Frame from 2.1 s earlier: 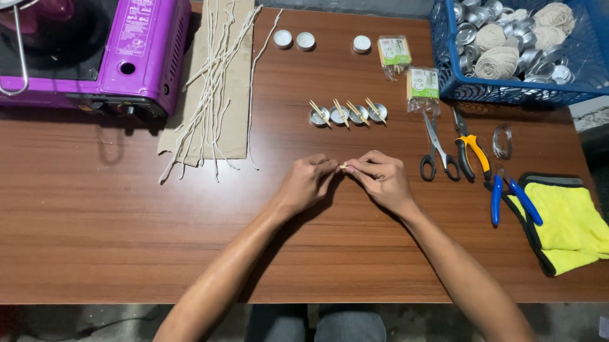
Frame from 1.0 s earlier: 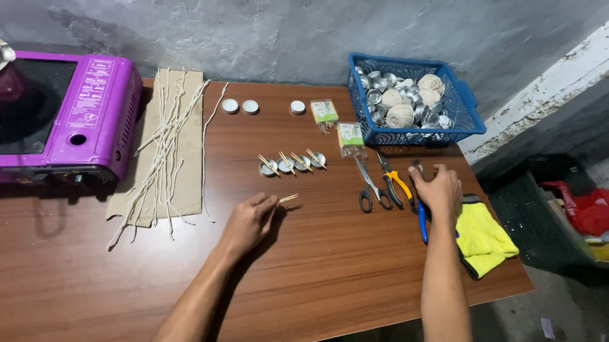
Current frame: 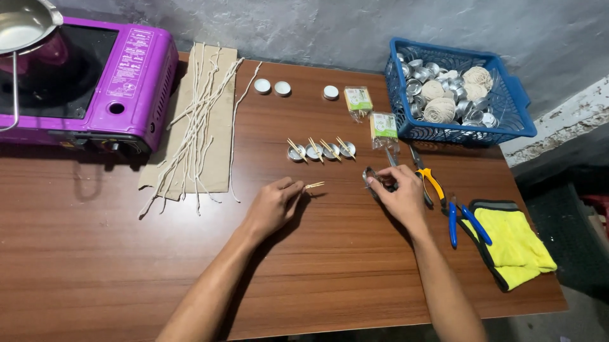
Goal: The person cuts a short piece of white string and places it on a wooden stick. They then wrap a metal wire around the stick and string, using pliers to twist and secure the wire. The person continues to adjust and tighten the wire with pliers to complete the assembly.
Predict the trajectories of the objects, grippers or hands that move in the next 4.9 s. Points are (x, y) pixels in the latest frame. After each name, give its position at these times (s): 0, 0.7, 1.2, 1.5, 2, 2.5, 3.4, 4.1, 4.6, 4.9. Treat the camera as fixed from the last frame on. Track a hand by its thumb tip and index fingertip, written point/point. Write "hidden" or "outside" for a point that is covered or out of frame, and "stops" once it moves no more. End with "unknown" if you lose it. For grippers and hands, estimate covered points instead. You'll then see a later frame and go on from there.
pair of wooden toothpicks with white string: (313, 185) (317, 188) (328, 195) (329, 198) (331, 202) (333, 203) (334, 202) (334, 214) (335, 228) (329, 214)
coil of metal wire: (369, 177) (367, 177) (347, 200) (340, 209) (337, 213) (337, 216) (334, 219) (333, 196) (335, 206) (352, 184)
left hand: (301, 193)/(306, 192) (306, 196)/(308, 197) (318, 202)/(322, 204) (320, 205)/(327, 204) (322, 207)/(331, 204) (323, 210)/(331, 208) (323, 204)/(330, 202) (320, 215)/(328, 215) (322, 230)/(327, 236) (323, 216)/(327, 221)
right hand: (372, 180)/(379, 176) (367, 189)/(366, 188) (353, 202)/(353, 193) (341, 208)/(338, 196) (337, 211)/(332, 198) (337, 210)/(332, 199) (329, 209)/(325, 205) (335, 212)/(332, 210) (336, 218)/(339, 221) (337, 212)/(341, 212)

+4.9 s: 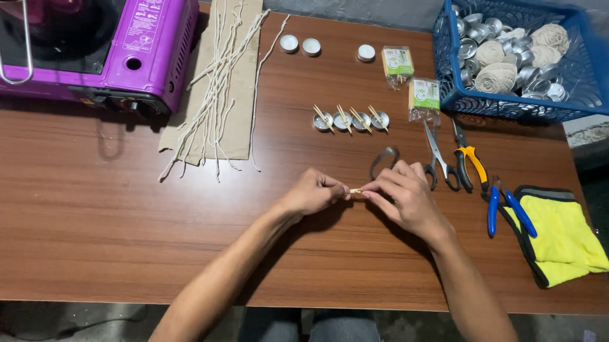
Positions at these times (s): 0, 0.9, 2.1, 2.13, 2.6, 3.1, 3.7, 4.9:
pair of wooden toothpicks with white string: (355, 192) (354, 178) (351, 173) (353, 175) (365, 203) (357, 182) (354, 173) (370, 204)
coil of metal wire: (383, 161) (386, 170) (391, 170) (391, 169) (392, 158) (391, 160) (391, 150) (385, 163)
left hand: (347, 194)/(351, 199) (345, 180)/(350, 183) (343, 175)/(348, 176) (343, 177)/(348, 178) (350, 202)/(353, 206) (348, 183)/(353, 187) (345, 178)/(352, 182) (360, 209)/(364, 215)
right hand: (363, 191)/(368, 191) (361, 189)/(358, 186) (361, 191)/(356, 187) (361, 191)/(356, 187) (369, 185)/(367, 183) (364, 193)/(361, 190) (373, 184)/(365, 178) (375, 180)/(378, 181)

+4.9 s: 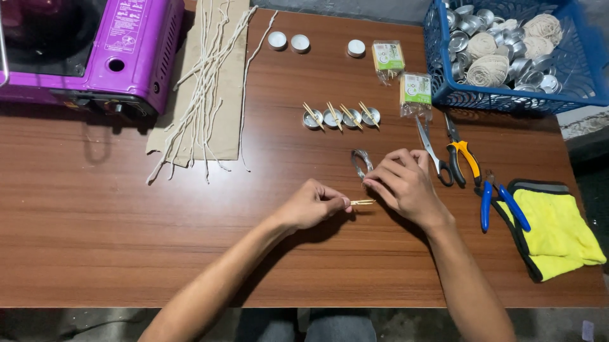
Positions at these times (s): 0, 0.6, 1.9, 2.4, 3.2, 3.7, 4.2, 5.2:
coil of metal wire: (362, 164) (347, 181) (347, 181) (347, 181) (347, 181) (347, 181) (347, 181) (397, 159)
blue-handled wire cutters: (495, 199) (493, 198) (391, 208) (386, 205) (386, 203) (434, 185) (445, 205) (453, 211)
right hand: (366, 178)/(369, 179) (490, 197)/(509, 201) (394, 206)/(415, 221) (392, 205)/(409, 217) (390, 201)/(410, 215) (434, 189)/(453, 200) (438, 210)/(454, 216) (402, 167)/(401, 159)

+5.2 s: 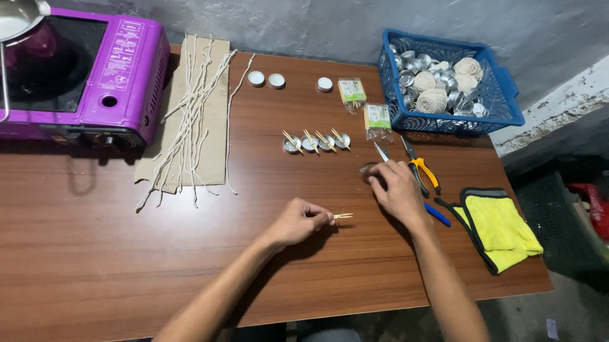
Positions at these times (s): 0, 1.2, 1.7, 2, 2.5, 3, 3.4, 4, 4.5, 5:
pair of wooden toothpicks with white string: (342, 217) (324, 200) (324, 203) (324, 201) (321, 201) (322, 199) stops
coil of metal wire: (369, 170) (463, 145) stops
left hand: (331, 219)/(335, 219) (313, 202)/(319, 203) (316, 202)/(322, 203) (314, 202)/(322, 207) (314, 202)/(321, 205) (314, 202)/(321, 204) (317, 205)/(323, 207) stops
right hand: (373, 181)/(372, 175) (333, 197)/(328, 194) (330, 203)/(323, 199) (326, 205)/(322, 197) (324, 201)/(322, 199) (331, 201)/(327, 198) (330, 205)/(326, 199) (331, 207)/(327, 200) (328, 210)/(328, 203) (328, 201)/(323, 197)

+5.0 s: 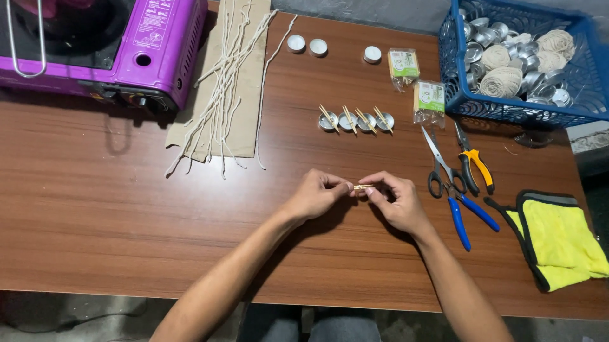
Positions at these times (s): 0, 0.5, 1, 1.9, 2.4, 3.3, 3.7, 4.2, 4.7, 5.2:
pair of wooden toothpicks with white string: (361, 187) (362, 189) (368, 188) (362, 181) (362, 177) (351, 160) (341, 152) (341, 152) (348, 158) (349, 159)
yellow and black needle-nose pliers: (469, 157) (469, 157) (469, 157) (469, 157) (469, 157) (450, 156) (381, 180) (374, 186) (368, 188) (369, 190)
left hand: (351, 193)/(357, 196) (351, 193)/(359, 196) (356, 188)/(362, 189) (351, 180)/(347, 195) (350, 175)/(345, 191) (336, 163)/(341, 179) (329, 159)/(337, 174) (333, 159)/(342, 175) (338, 164)/(343, 179) (337, 165)/(341, 180)
right hand: (363, 189)/(357, 183) (361, 196)/(359, 194) (368, 191)/(365, 190) (370, 183)/(363, 181) (451, 159)/(468, 162) (451, 155)/(439, 167) (390, 182)/(379, 201) (378, 189)/(366, 209) (373, 193)/(366, 213) (374, 196)/(372, 216)

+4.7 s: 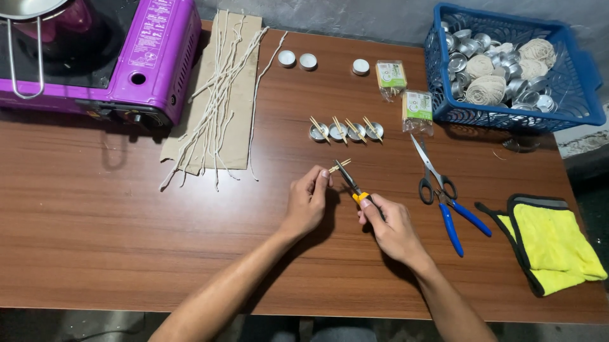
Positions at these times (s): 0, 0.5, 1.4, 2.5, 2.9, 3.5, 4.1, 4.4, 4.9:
pair of wooden toothpicks with white string: (339, 166) (340, 168) (341, 169) (344, 171) (344, 170) (344, 170) (352, 190) stops
yellow and black needle-nose pliers: (360, 196) (361, 198) (364, 200) (365, 201) (365, 200) (367, 202) (400, 172) (403, 183) (398, 192)
left hand: (329, 173)/(335, 187) (328, 174)/(333, 188) (335, 180)/(336, 176) (327, 188)/(328, 185) (328, 186)/(329, 185) (325, 186)/(329, 184) (328, 197)/(333, 197) stops
right hand: (364, 200)/(359, 220) (365, 203)/(364, 223) (370, 198)/(365, 224) (369, 198)/(367, 224) (368, 198)/(366, 224) (371, 199)/(356, 211) (392, 185)/(405, 189) (398, 198)/(414, 194) (393, 205)/(409, 203)

